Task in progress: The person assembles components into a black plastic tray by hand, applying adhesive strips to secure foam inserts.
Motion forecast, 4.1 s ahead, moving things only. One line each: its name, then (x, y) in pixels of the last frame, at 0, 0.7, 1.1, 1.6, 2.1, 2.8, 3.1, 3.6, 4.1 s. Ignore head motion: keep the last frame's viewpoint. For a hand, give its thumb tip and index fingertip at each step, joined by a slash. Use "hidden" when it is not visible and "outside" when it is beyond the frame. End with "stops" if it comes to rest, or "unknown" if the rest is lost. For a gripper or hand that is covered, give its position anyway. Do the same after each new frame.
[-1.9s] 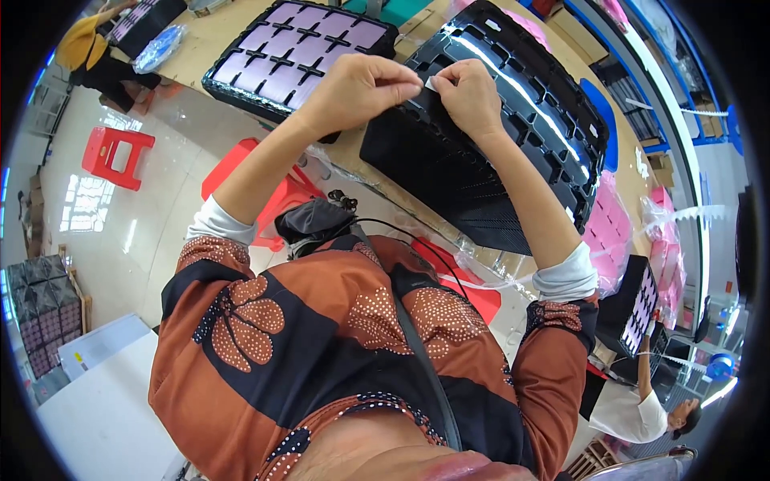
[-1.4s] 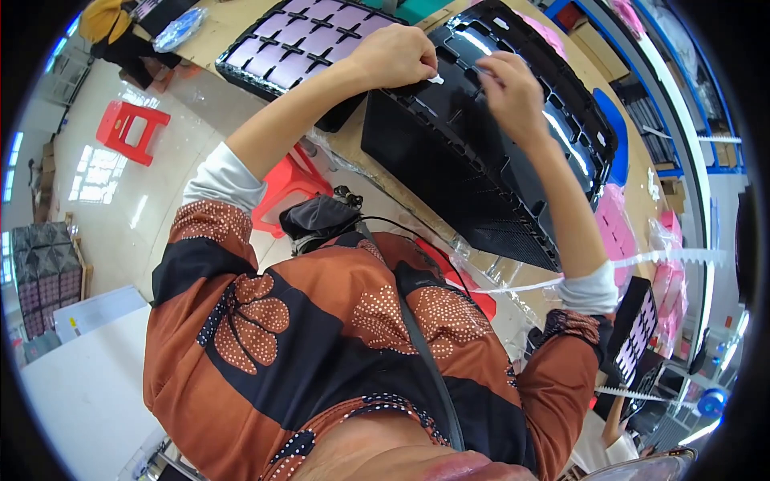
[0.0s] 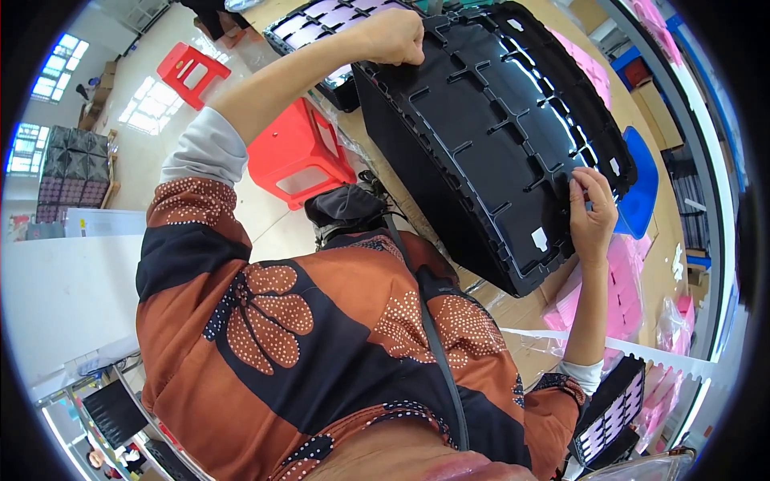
black plastic tray: (493, 138) (498, 135) (503, 148) (494, 155) (497, 155) (493, 155) (494, 156) (485, 131) (488, 127)
small white backing paper: hidden hidden (439, 68) (452, 96) (459, 97) (462, 104) (482, 131) hidden hidden
small white backing paper: (539, 239) (539, 239) (529, 233) (522, 230) (526, 230) (522, 232) (523, 231) (519, 223) (518, 217)
left hand: (411, 53)/(399, 52) (419, 49)/(399, 45) (449, 50)/(439, 57) (466, 80)/(459, 86) (471, 82)/(464, 87) (476, 89)/(471, 93) (497, 117)/(497, 117) (529, 221)/(518, 211) (523, 217)/(516, 210)

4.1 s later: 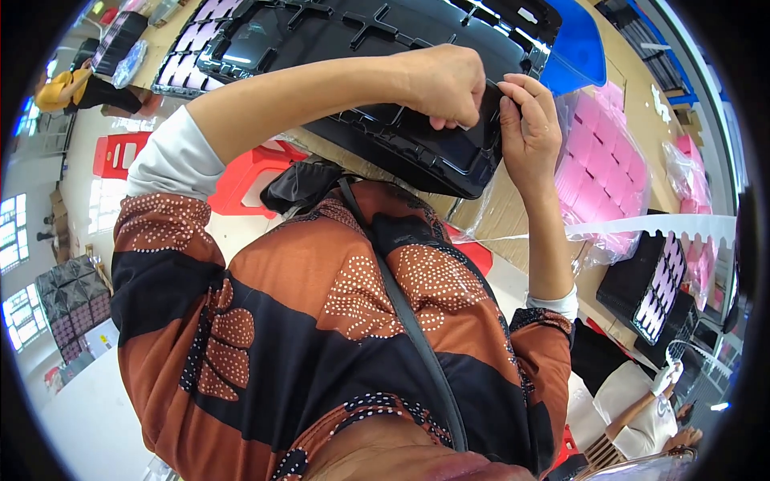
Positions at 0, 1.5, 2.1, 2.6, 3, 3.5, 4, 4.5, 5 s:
black plastic tray: (379, 51) (383, 47) (388, 51) (393, 50) (396, 50) (394, 49) (394, 49) (394, 49) (384, 48)
small white backing paper: (527, 16) (527, 16) hidden hidden hidden outside (585, 5) hidden hidden
left hand: (470, 124)/(458, 121) (584, 13)/(580, 8) (521, 17)/(512, 12) (520, 13)/(511, 11) (518, 13)/(511, 9) outside outside outside outside
right hand: (507, 99)/(504, 86) (477, 113)/(485, 99) (481, 116)/(485, 106) unknown

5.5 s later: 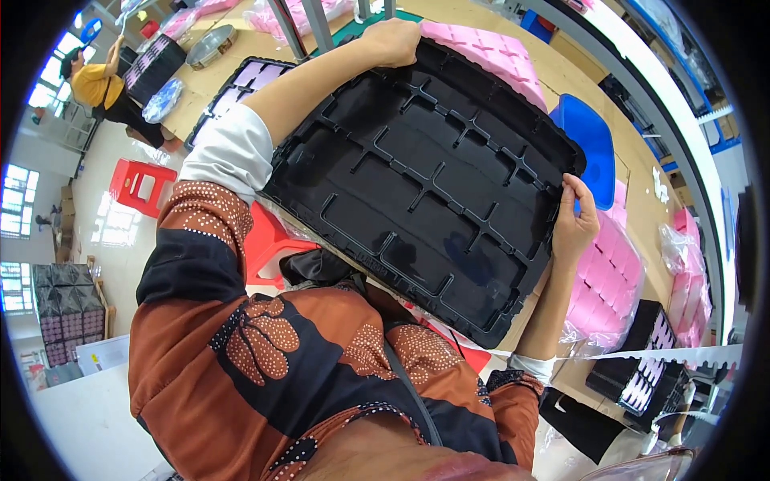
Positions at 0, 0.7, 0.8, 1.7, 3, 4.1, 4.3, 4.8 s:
pink slotted foam sheet: (605, 274) (605, 274) (605, 274) (605, 274) (612, 284) (603, 284) (541, 273) (418, 181)
left hand: (408, 57)/(402, 53) (400, 53)/(401, 52) (401, 53)/(401, 52) (396, 48)/(389, 43) (511, 130)/(516, 125) (602, 243)/(595, 195) (562, 211)/(561, 176) (391, 121)/(401, 108)
right hand: (570, 185)/(569, 176) (569, 185)/(569, 177) (569, 186)/(569, 177) (570, 186)/(569, 178) (595, 229)/(598, 229) (631, 234)/(628, 232) (586, 159)/(580, 160) (561, 180)/(581, 173)

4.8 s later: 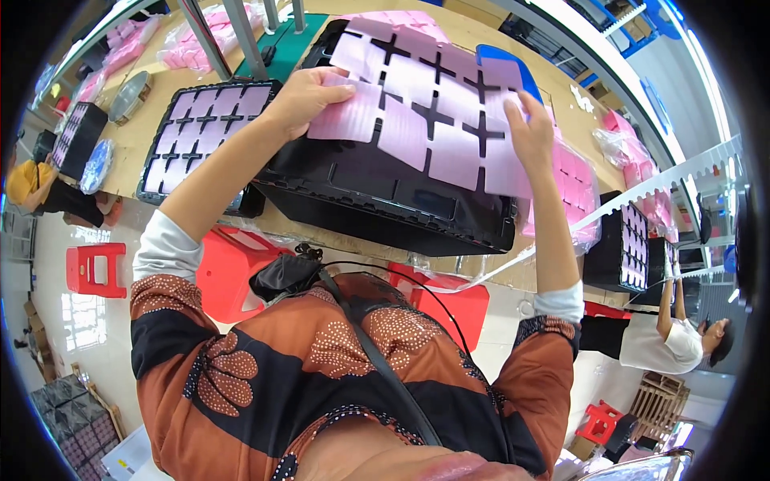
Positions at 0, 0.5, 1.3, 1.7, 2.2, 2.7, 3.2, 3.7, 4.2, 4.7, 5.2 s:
pink slotted foam sheet: (421, 106) (418, 113) (420, 111) (426, 109) (428, 98) (413, 110) (407, 117) (405, 121) (404, 123) (398, 126) (398, 129)
left hand: (355, 91)/(356, 80) (335, 99)/(336, 84) (327, 85)/(329, 79) (330, 71)/(336, 68) (329, 61)/(338, 61) (323, 99)/(324, 88) (321, 115)/(324, 105) (319, 119)/(322, 107) (300, 100)/(289, 80) (378, 81)/(364, 63) (394, 70)/(366, 45)
right hand: (503, 102)/(516, 94) (508, 152)/(518, 130) (486, 196)/(493, 162) (495, 184)/(502, 155) (475, 179)/(493, 143) (504, 196)/(503, 182) unknown

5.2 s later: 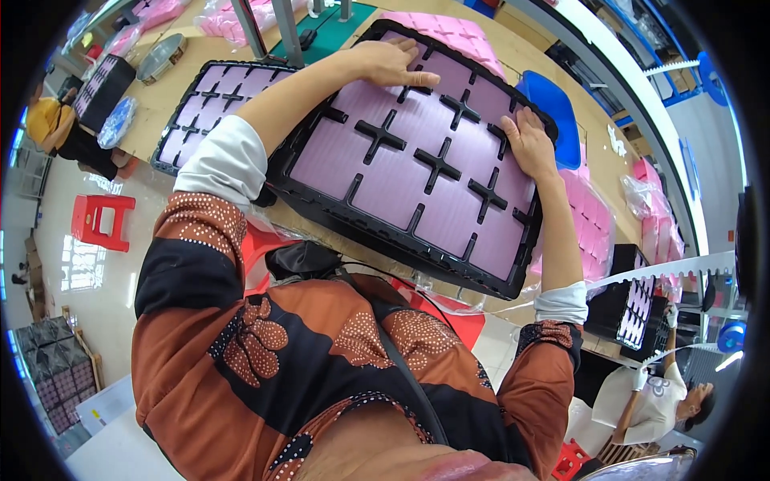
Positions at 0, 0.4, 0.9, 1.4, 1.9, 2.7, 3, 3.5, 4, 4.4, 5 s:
black plastic tray: (427, 144) (427, 144) (427, 144) (427, 144) (427, 144) (418, 154) (417, 155) (393, 131) (208, 114) (243, 120) (240, 122)
pink slotted foam sheet: (427, 144) (423, 148) (421, 139) (432, 153) (432, 153) (422, 152) (420, 153) (398, 128) (209, 114) (244, 119) (240, 122)
left hand: (435, 85)/(411, 51) (410, 87)/(398, 47) (429, 67)/(403, 35) (335, 230)/(338, 152) (327, 249)/(322, 169) (346, 134)/(342, 75) (318, 132)/(303, 85) (205, 115)/(240, 98) (176, 155)/(182, 146) (207, 146)/(210, 153) (216, 156)/(200, 169)
right hand: (505, 119)/(521, 113) (512, 128)/(527, 121) (517, 118)/(534, 120) (471, 279)/(500, 247) (477, 296)/(498, 265) (530, 237)/(530, 226) (531, 237)/(532, 225) (553, 216)/(558, 195) (426, 191)/(435, 150) (475, 220)/(482, 196) (415, 260)/(410, 246)

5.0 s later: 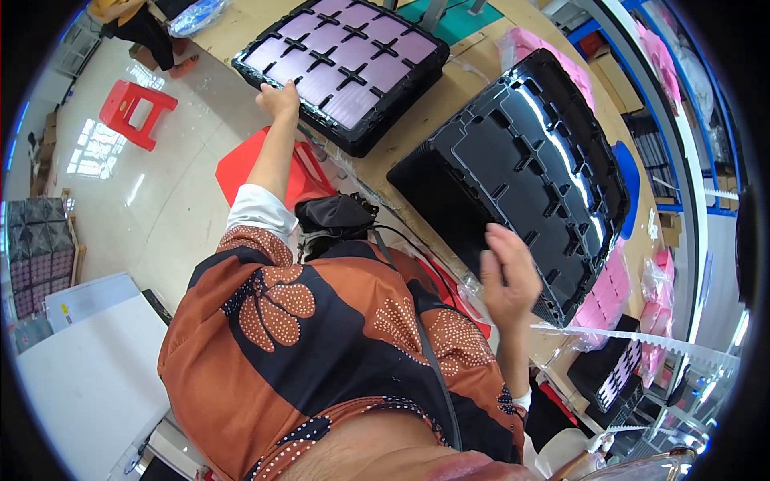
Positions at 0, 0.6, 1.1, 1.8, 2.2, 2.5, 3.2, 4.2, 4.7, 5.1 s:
black plastic tray: (339, 58) (355, 68) (353, 72) (364, 74) (385, 69) stops
pink slotted foam sheet: (339, 58) (355, 68) (353, 71) (365, 73) (388, 69) stops
long white adhesive strip: (644, 338) (644, 338) (644, 338) (644, 338) (644, 338) (644, 338) (642, 356) (591, 295) (599, 299) (595, 277)
small white adhesive tab: hidden hidden hidden hidden hidden hidden hidden hidden (584, 287) (568, 263)
left hand: (297, 81)/(274, 87) (254, 63)/(239, 75) (252, 55)/(259, 67) (249, 61)/(256, 75) (255, 57)/(241, 54) (371, 40)/(374, 30) (661, 333)/(669, 310) (602, 283)/(595, 271) (608, 290)/(597, 275) (615, 259)/(598, 251)
right hand: (494, 250)/(498, 236) (378, 153)/(388, 147) (417, 135)/(397, 125) (416, 141)/(397, 136) (381, 210)/(380, 198) (574, 332)/(574, 330) (580, 328)/(574, 322) (554, 314)/(569, 317) (586, 285)/(593, 290) (574, 266)/(575, 264)

